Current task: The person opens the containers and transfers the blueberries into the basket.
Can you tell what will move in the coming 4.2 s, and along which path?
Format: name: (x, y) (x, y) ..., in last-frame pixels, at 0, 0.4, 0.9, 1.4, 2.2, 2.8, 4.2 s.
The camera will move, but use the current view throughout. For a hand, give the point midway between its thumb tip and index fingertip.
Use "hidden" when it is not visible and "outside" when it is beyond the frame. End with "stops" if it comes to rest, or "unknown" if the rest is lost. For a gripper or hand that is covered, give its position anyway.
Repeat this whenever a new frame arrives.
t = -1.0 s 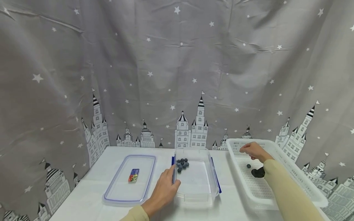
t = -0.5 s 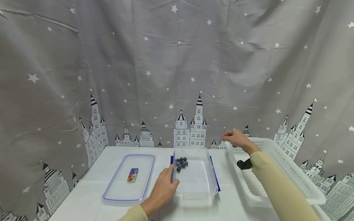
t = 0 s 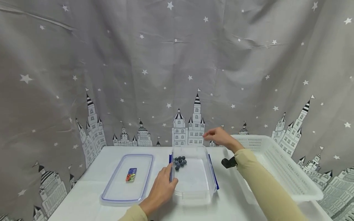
right hand: (197, 138) (188, 139) (180, 145) (177, 149) (181, 154) (181, 159) (180, 162)

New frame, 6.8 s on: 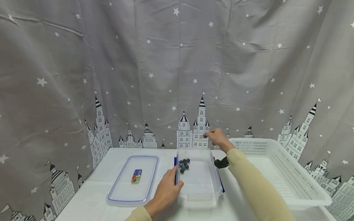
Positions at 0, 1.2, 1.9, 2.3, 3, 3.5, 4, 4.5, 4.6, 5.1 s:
blueberry: (205, 136) (246, 144) (254, 158) (257, 165) (255, 167) stops
right hand: (198, 135) (240, 145) (249, 159) (252, 166) unknown

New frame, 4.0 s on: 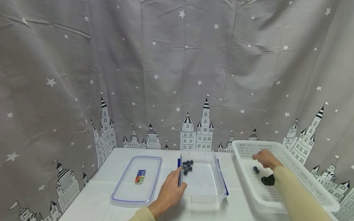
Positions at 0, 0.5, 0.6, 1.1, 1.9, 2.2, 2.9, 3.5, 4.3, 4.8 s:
right hand: (249, 159) (236, 149) (233, 148) (220, 144) (201, 146) (194, 149) (183, 154) (184, 161) (186, 168) (185, 169)

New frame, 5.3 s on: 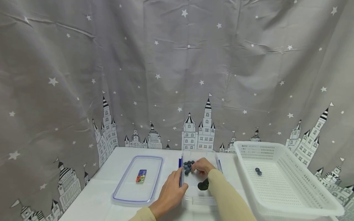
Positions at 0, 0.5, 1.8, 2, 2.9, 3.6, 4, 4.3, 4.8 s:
blueberry: (188, 170) (188, 170) (195, 157) (197, 154) (217, 145) (238, 143) (246, 149) (250, 155) (256, 166)
right hand: (186, 169) (187, 170) (188, 157) (190, 154) (210, 143) (231, 141) (239, 149) (244, 157) (250, 167)

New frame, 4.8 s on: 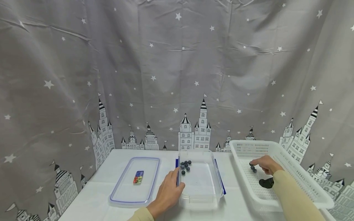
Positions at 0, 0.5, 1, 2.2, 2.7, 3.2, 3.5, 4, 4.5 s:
blueberry: (251, 164) (251, 169) (250, 176) hidden hidden hidden hidden hidden hidden
right hand: (245, 165) (247, 169) (236, 158) (194, 155) (185, 160) (182, 164) (184, 165) (184, 166) (184, 169)

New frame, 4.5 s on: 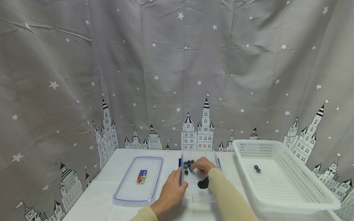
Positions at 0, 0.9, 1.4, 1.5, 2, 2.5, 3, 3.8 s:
blueberry: (191, 168) (191, 169) (190, 165) (190, 166) (194, 155) (200, 148) (214, 145) (244, 150)
right hand: (187, 168) (185, 169) (186, 165) (185, 163) (188, 155) (194, 148) (208, 145) (238, 150)

